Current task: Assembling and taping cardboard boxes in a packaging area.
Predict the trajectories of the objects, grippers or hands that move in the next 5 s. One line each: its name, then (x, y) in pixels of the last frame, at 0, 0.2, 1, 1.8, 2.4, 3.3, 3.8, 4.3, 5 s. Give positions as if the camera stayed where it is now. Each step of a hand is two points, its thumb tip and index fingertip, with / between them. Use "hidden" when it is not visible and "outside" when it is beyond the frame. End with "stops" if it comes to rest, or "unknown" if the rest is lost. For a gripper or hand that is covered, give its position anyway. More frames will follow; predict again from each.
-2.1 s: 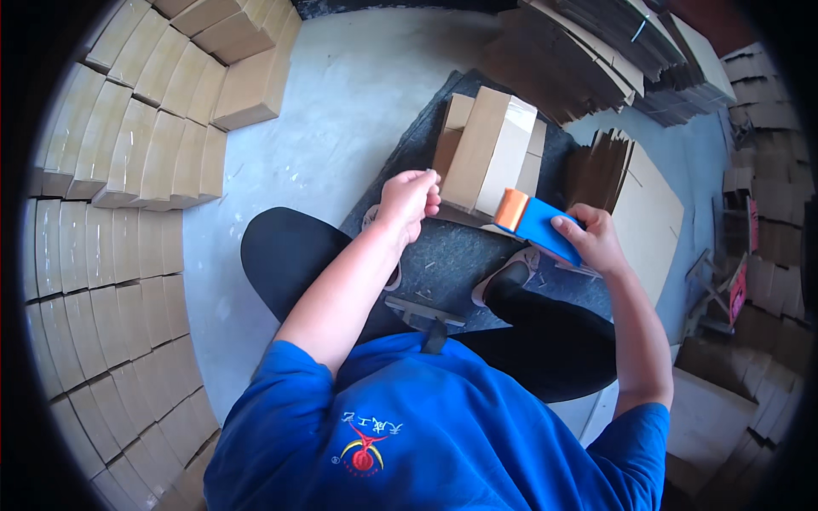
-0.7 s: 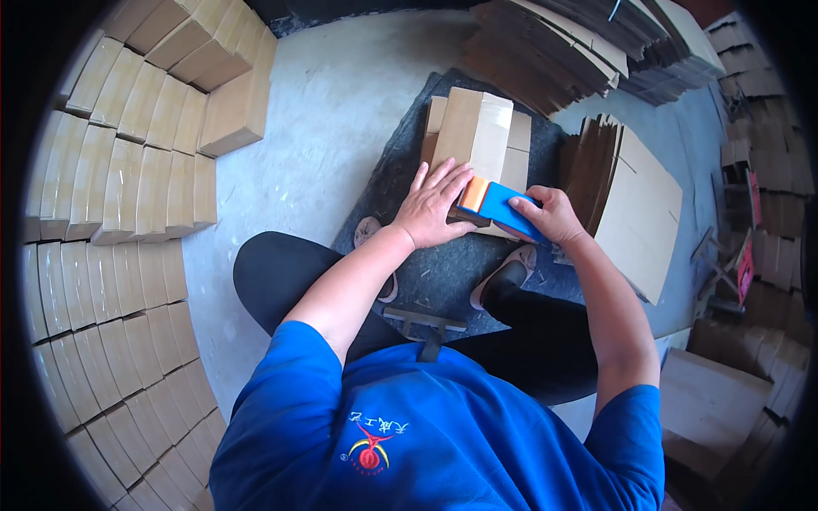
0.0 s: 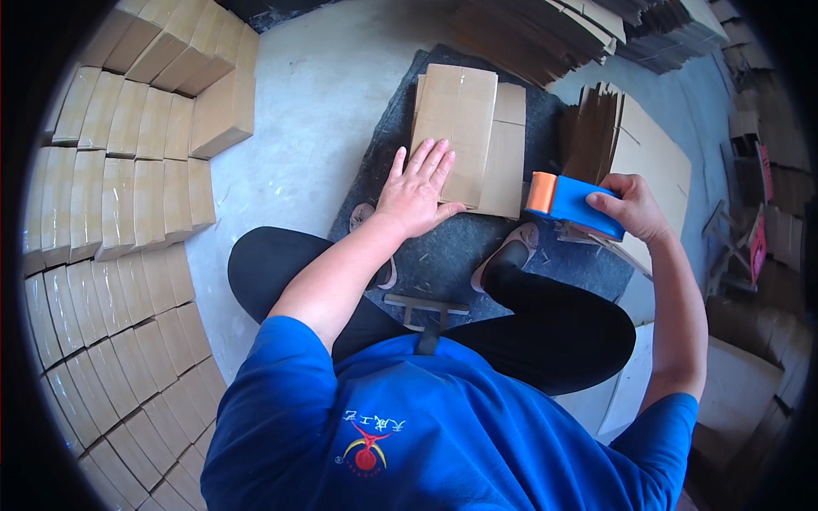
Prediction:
blue and orange tape dispenser: (571, 204) (558, 203) hidden (518, 242) (583, 200) (545, 204) (538, 203) (523, 182) (484, 161)
brown cardboard box: (454, 135) (449, 136) (443, 136) (472, 156) (469, 162) (458, 155) stops
left hand: (461, 204)/(449, 151) (458, 205)/(446, 151) (417, 163)/(399, 141) (416, 109)/(403, 113) (441, 136)/(431, 131) (486, 182)/(499, 180) (439, 157)/(483, 181) (400, 137)/(400, 144) (398, 132)/(395, 139)
right hand: (582, 197)/(591, 199) (563, 200)/(579, 197) (462, 232)/(471, 211) (515, 225)/(526, 210) (605, 207)/(608, 191) (562, 211)/(565, 198) (552, 204)/(554, 193) (516, 169)/(535, 173) (458, 145)/(479, 120)

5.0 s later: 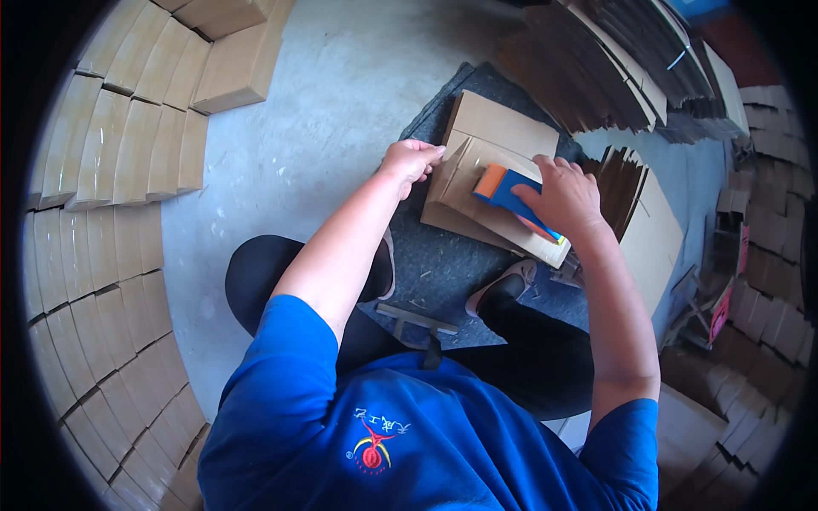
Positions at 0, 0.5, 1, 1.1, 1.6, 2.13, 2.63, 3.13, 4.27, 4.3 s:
blue and orange tape dispenser: (515, 199) (508, 206) (508, 206) (508, 206) (508, 206) (508, 206) (516, 213) (568, 255) stops
brown cardboard box: (505, 202) (490, 204) (489, 209) (488, 210) (488, 209) (508, 212) stops
left hand: (444, 149)/(438, 154) (442, 149)/(438, 156) (447, 160)/(446, 164) (453, 165)/(452, 167) (427, 167)/(422, 168) (462, 161)/(452, 170) (463, 155)/(452, 156) (455, 152)/(447, 158) (547, 255)/(561, 208) (547, 255)/(561, 208)
right hand: (515, 188)/(537, 168) (461, 149)/(480, 158) (464, 157)/(481, 145) (467, 158)/(483, 145) (465, 157)/(479, 143) (492, 139)/(511, 136) (539, 220)/(555, 214) (591, 263)/(599, 256) (594, 268)/(598, 265) (597, 271)/(601, 268)

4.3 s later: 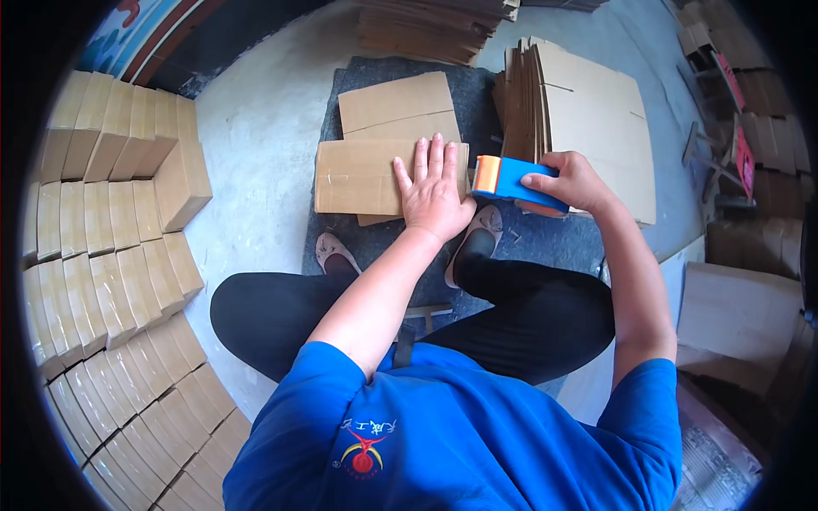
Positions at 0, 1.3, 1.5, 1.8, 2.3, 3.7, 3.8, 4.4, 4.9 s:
blue and orange tape dispenser: (518, 183) (517, 216) (529, 220) (532, 220) (487, 216) (504, 222) (495, 209) (369, 200) (381, 217)
brown cardboard box: (391, 178) (391, 177) (392, 176) (384, 175) (392, 177) (388, 195) (373, 192) (239, 225) (202, 261)
left hand: (469, 195)/(450, 143) (456, 194)/(463, 170) (464, 196)/(467, 168) (459, 196)/(458, 164) (356, 172)/(331, 157) (351, 165)/(351, 176) (333, 163)/(330, 181) (230, 273)/(260, 258) (226, 292)/(243, 285)
right hand: (525, 183)/(540, 177) (474, 205)/(475, 181) (485, 208)/(487, 190) (484, 211)/(474, 167) (477, 217)/(484, 165) (460, 208)/(480, 196) (441, 179)/(470, 184) (317, 197)/(307, 169) (322, 208)/(321, 180)

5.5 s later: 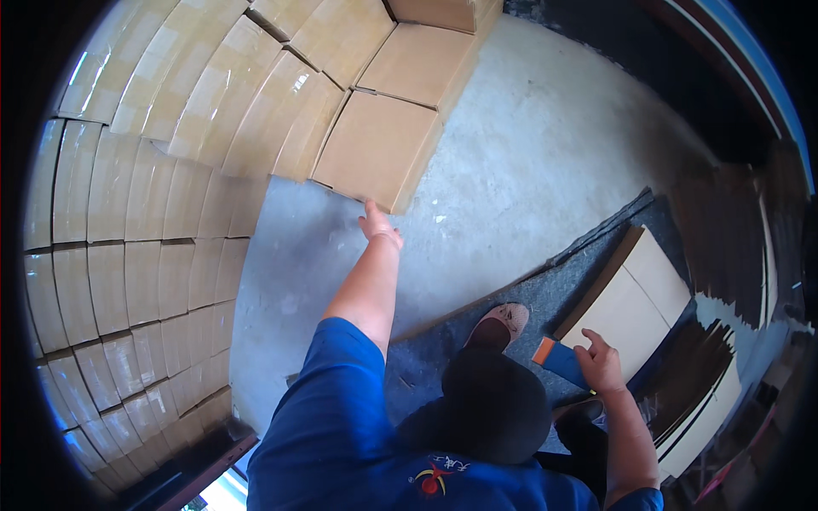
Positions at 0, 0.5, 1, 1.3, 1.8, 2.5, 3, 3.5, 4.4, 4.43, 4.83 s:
blue and orange tape dispenser: (564, 363) (663, 423) (663, 454) (660, 456) (662, 462) (655, 432) (629, 420) (630, 427) (651, 412) (651, 411) hidden
brown cardboard box: (626, 307) (626, 307) (626, 307) (620, 307) (618, 306) (654, 376) (630, 393) (637, 394) (651, 359) stops
left hand: (371, 204)/(370, 212) (520, 240)/(516, 222) (604, 296)/(596, 268) (563, 340)/(550, 313) (558, 341)/(538, 334) (600, 422)/(614, 388) (617, 416)/(610, 401) (622, 403)/(611, 396) (633, 362)/(640, 343) (630, 361)/(636, 341) (664, 359)/(672, 350)
right hand: (580, 351)/(587, 333) (669, 432)/(683, 409) (664, 462)/(679, 447) (660, 466)/(674, 450) (660, 471)/(677, 453) (660, 432)/(658, 429) (639, 401)/(638, 397) (646, 410)/(647, 399) (692, 373)/(685, 372) (692, 373)/(684, 372) (690, 366)/(683, 368)

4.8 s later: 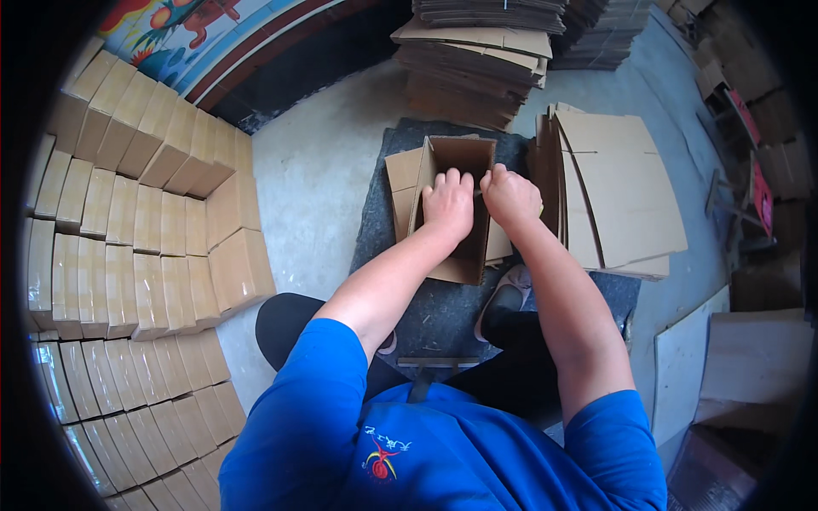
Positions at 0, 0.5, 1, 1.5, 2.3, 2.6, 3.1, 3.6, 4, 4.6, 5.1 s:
blue and orange tape dispenser: hidden hidden hidden hidden (529, 241) (521, 298) (517, 288) (511, 276) (510, 262) (507, 236) (504, 209)
brown cardboard box: (454, 208) (454, 214) (453, 218) (451, 215) (450, 216) (449, 218) (435, 221) (433, 217) (431, 219) (433, 214) (425, 205)
left hand: (464, 198)/(466, 185) (468, 185)/(470, 173) (463, 278)/(457, 255) (461, 270)/(460, 257) (461, 233)/(449, 208) (462, 189)/(453, 193) (438, 175)/(429, 170) (445, 170)/(432, 151) (446, 166)/(438, 147) (448, 253)/(440, 225) (437, 258)/(443, 236)
right hand: (490, 172)/(499, 181) (489, 175)/(498, 184) (491, 173)/(500, 181) (488, 172)/(498, 175) (469, 225)/(479, 193) (455, 291)/(474, 238) (462, 294)/(462, 238) (456, 291)/(456, 233) (451, 282)/(453, 226) (461, 273)/(458, 228) (503, 202)/(514, 167)

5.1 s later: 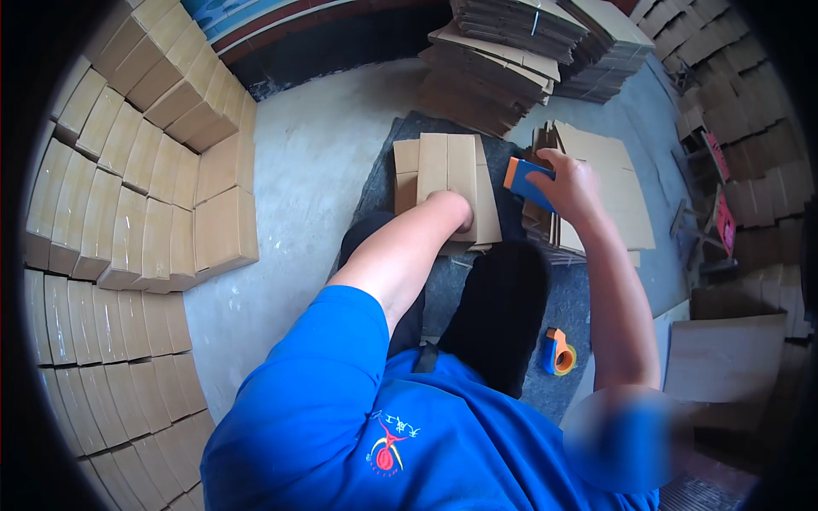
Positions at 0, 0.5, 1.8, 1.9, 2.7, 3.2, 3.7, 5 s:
blue and orange tape dispenser: (532, 184) (522, 171) (504, 160) (501, 162) (507, 155) (505, 155) (532, 158) (515, 186)
brown cardboard box: (447, 183) (452, 179) (455, 182) (455, 182) (460, 205) (457, 196) (456, 194) (447, 211)
left hand: (452, 230)/(455, 215) (441, 244)/(453, 230) (465, 143)/(474, 149) (451, 148)/(458, 154) (428, 167)/(427, 170) (462, 150)/(454, 151) (462, 149)/(453, 151) (417, 159)/(426, 169)
right hand: (533, 177)/(543, 154) (534, 164)/(538, 164) (524, 154)/(526, 152) (517, 156)/(522, 152) (519, 146)/(522, 144) (516, 144)/(521, 146) (534, 153)/(549, 155) (484, 181)/(481, 157)

